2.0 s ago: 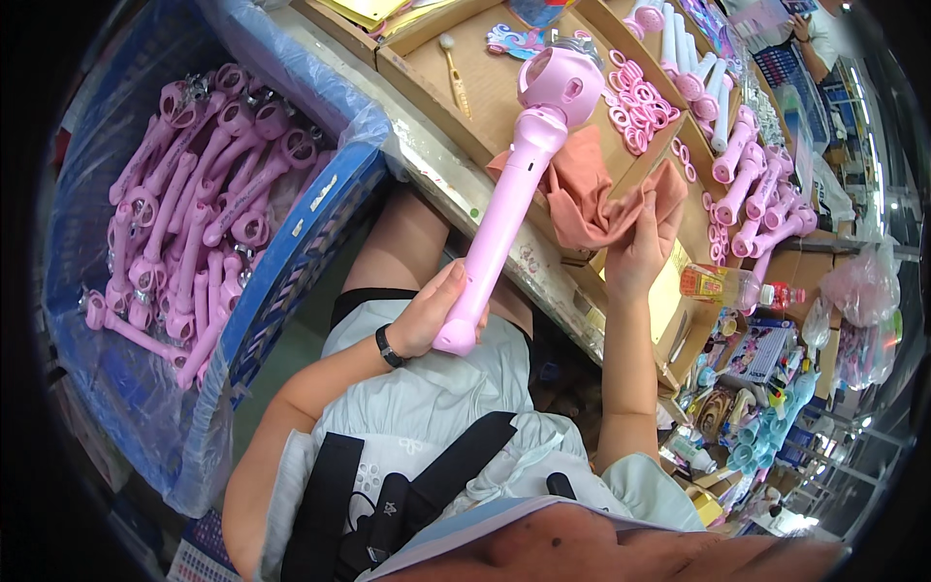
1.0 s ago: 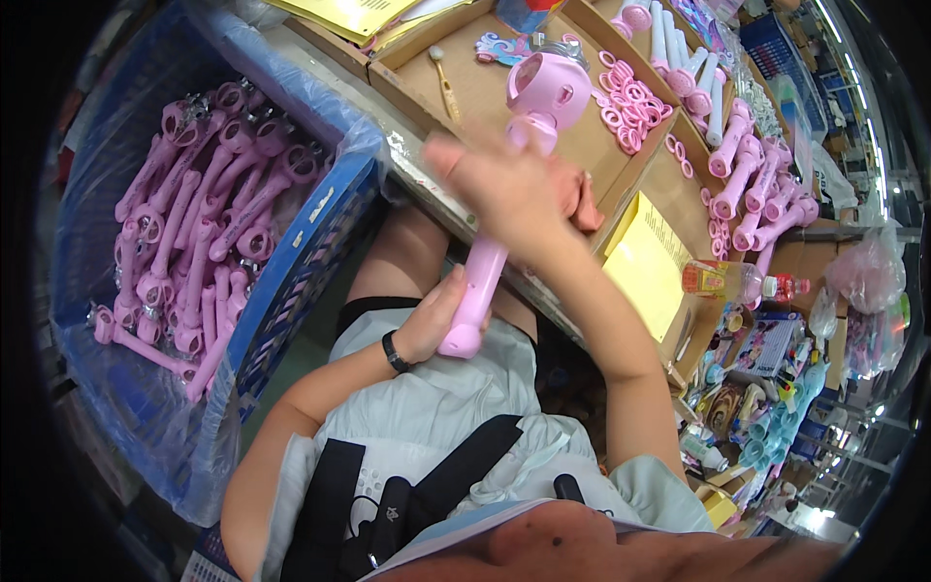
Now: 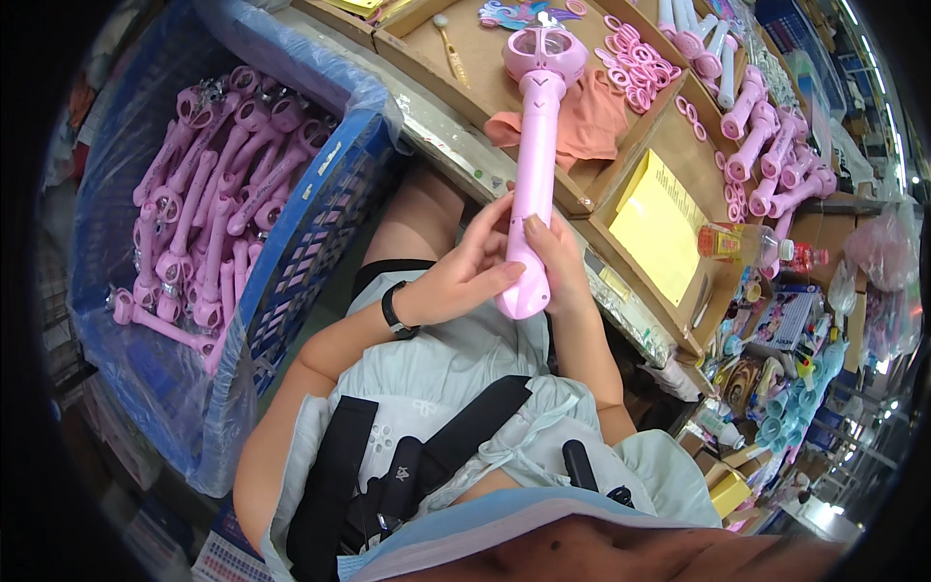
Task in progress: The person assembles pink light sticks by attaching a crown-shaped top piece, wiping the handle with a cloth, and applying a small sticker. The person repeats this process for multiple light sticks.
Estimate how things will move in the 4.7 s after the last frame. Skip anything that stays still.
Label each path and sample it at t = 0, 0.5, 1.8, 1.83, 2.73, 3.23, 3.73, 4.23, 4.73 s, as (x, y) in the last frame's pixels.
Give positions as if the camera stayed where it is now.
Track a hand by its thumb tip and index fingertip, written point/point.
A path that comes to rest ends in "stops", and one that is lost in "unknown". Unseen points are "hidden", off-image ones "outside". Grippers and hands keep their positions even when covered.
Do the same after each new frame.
pink light stick with silver crown: (537, 157) (536, 154) (553, 164) (550, 164) (495, 185) (502, 199) (507, 206) (497, 204) (496, 215)
left hand: (518, 272)/(514, 200) (494, 299)/(518, 265) (474, 238)/(482, 223) (473, 226)/(481, 209) (522, 227)/(515, 174) (505, 202)/(520, 167) (497, 196)/(526, 169) (500, 204)/(517, 170) (499, 240)/(511, 189)
right hand: (531, 217)/(506, 195) (510, 226)/(495, 180) (506, 248)/(512, 202) (503, 257)/(509, 209) (486, 297)/(487, 257) (519, 313)/(491, 274) (534, 315)/(488, 279) (493, 290)/(496, 248) (486, 291)/(493, 248)

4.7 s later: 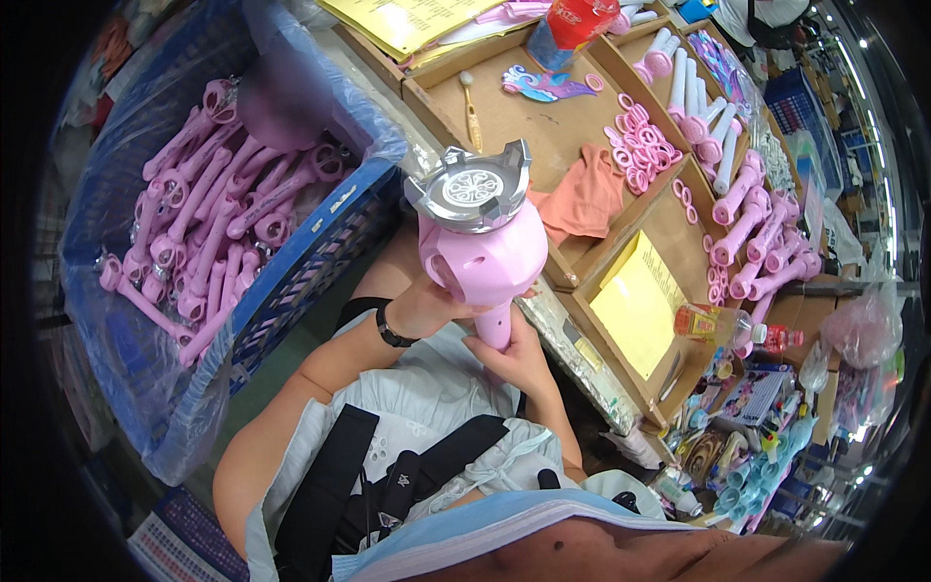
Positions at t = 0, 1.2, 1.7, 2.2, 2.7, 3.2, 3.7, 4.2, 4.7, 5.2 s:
pink light stick with silver crown: (487, 276) (486, 263) (485, 282) (481, 275) (481, 275) (488, 279) (490, 278) (496, 276) (504, 289) (511, 285)
left hand: (487, 302)/(505, 256) (487, 258)/(499, 235) (490, 287)/(510, 239) (495, 273)/(501, 233) (494, 267)/(496, 227) (493, 278)/(508, 238) (483, 263)/(493, 225) (480, 264)/(485, 212) (503, 288)/(526, 253) (504, 286)/(487, 217)
right hand: (467, 345)/(479, 305) (467, 338)/(486, 296) (504, 388)/(465, 356) (503, 365)/(463, 333) (465, 347)/(484, 303) (516, 364)/(464, 335) (475, 340)/(496, 297) (476, 336)/(498, 290) (523, 372)/(475, 331) (491, 350)/(488, 313)

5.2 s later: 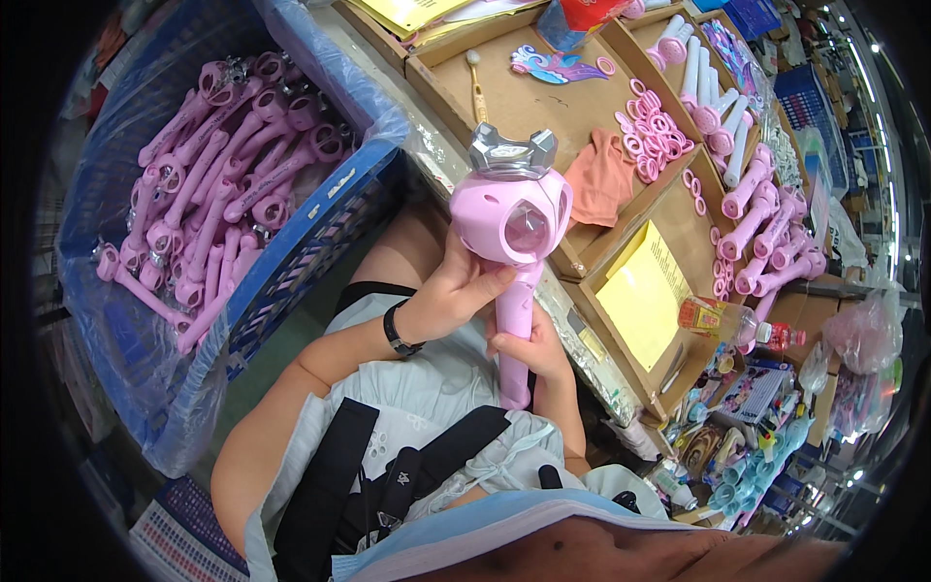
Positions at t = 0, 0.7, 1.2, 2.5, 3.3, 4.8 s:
pink light stick with silver crown: (516, 274) (513, 265) (488, 232) (487, 225) (499, 245) (497, 229)
left hand: (510, 276)/(493, 203) (511, 279)/(499, 209) (503, 263)/(508, 220) (502, 260)/(505, 209) (482, 188)/(455, 118) (479, 190)/(417, 100)
right hand: (494, 340)/(491, 301) (481, 319)/(502, 284) (465, 335)/(486, 294) (462, 333)/(486, 299) (489, 360)/(477, 326) (483, 323)/(508, 289)

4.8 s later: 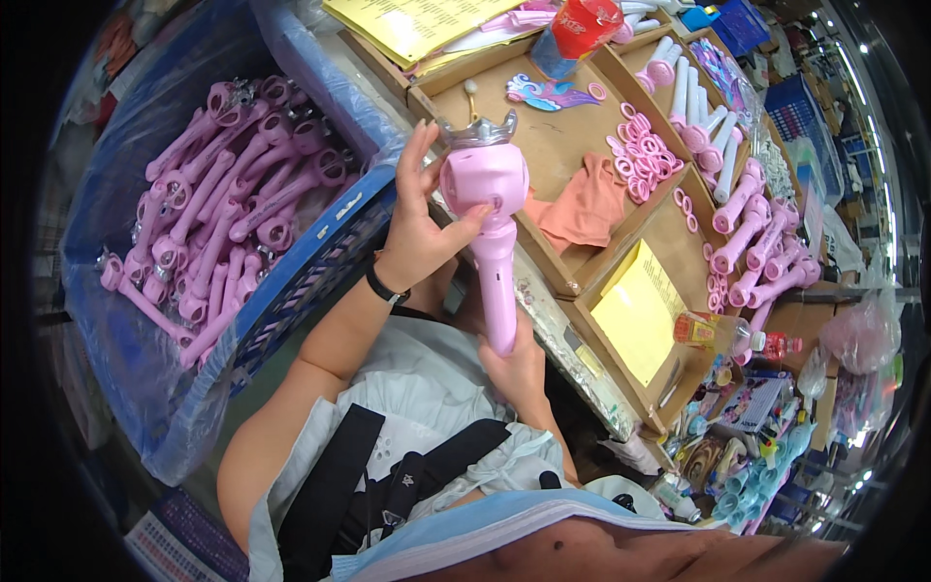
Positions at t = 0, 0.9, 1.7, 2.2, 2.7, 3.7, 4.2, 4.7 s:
pink light stick with silver crown: (495, 250) (464, 259) (375, 238) (390, 239) (398, 237) stops
left hand: (478, 214)/(419, 128) (395, 220)/(490, 179) (297, 220)/(395, 174) (324, 210)/(415, 178) (331, 207)/(417, 208) stops
right hand: (482, 341)/(507, 309) (466, 379)/(446, 333) (638, 274)/(653, 255) (635, 274)/(653, 253) (638, 268)/(653, 253) (638, 273)/(648, 249) (641, 269)/(649, 252) (643, 263)/(649, 252)

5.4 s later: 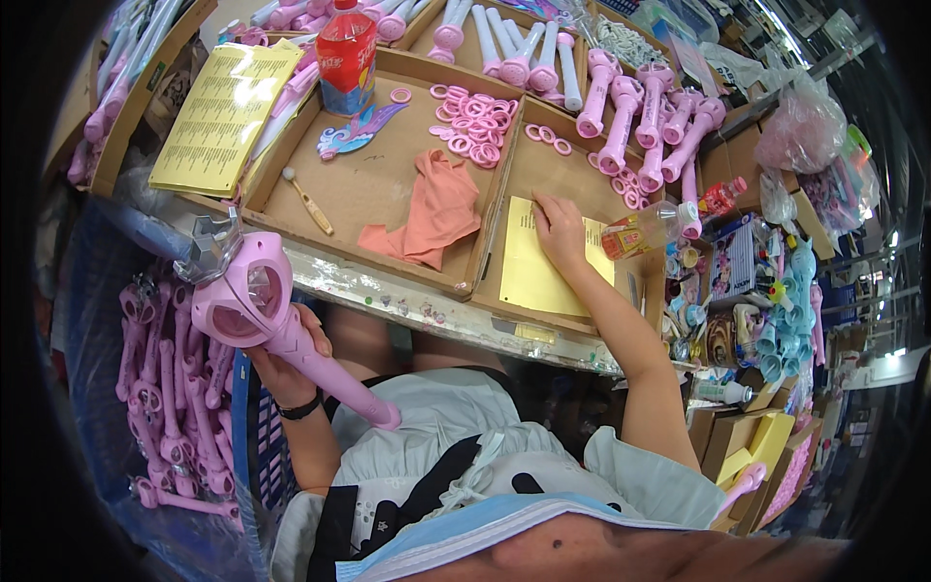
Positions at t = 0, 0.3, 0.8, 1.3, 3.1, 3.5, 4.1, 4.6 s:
pink light stick with silver crown: (294, 343) (294, 343) (294, 342) (294, 342) (302, 363) stops
small clear text sticker: hidden hidden hidden (537, 220) (386, 310) (384, 310) stops
right hand: (538, 210)/(537, 198) (539, 212)/(535, 199) (537, 213)/(536, 205) (549, 209)/(551, 201) (417, 295)/(424, 286) (416, 294)/(423, 285) stops

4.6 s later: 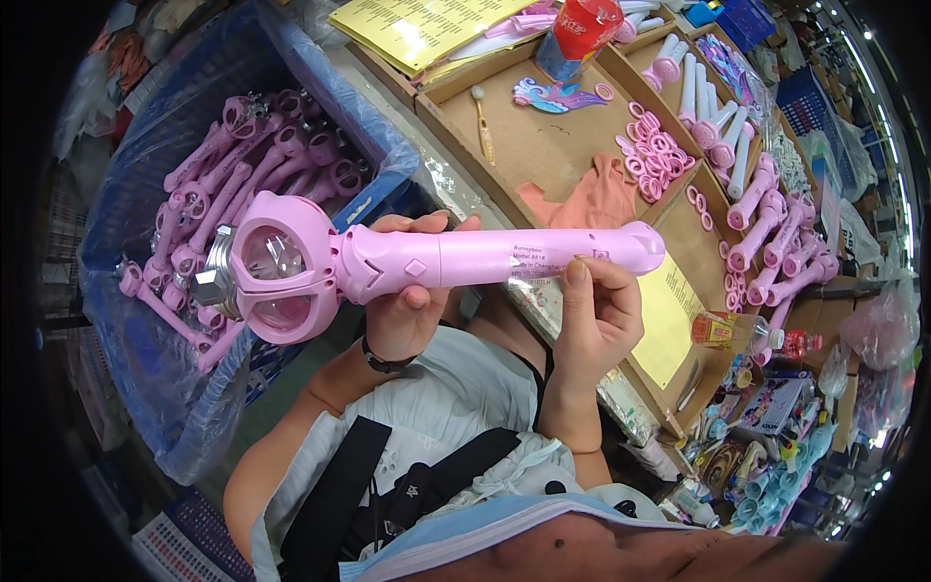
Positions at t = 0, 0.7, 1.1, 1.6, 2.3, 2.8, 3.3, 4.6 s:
pink light stick with silver crown: (429, 259) (439, 256) (409, 236) (467, 121) (501, 127) (521, 120) (813, 173) (822, 212)
small clear text sticker: (535, 260) (537, 255) (509, 250) (505, 204) (521, 231) (518, 229) hidden hidden
left hand: (414, 306)/(400, 216) (423, 307)/(405, 218) (389, 292)/(384, 191) (489, 155)/(482, 120) (459, 149)/(583, 187) (519, 176)/(540, 181) (490, 294)/(502, 271) (510, 348)/(531, 320)
right hand: (573, 269)/(581, 261) (547, 264)/(575, 253) (576, 262)/(631, 233) (500, 268)/(539, 244) (468, 313)/(503, 280) (479, 301)/(518, 274) (771, 200)/(757, 209) (627, 534)/(588, 512)

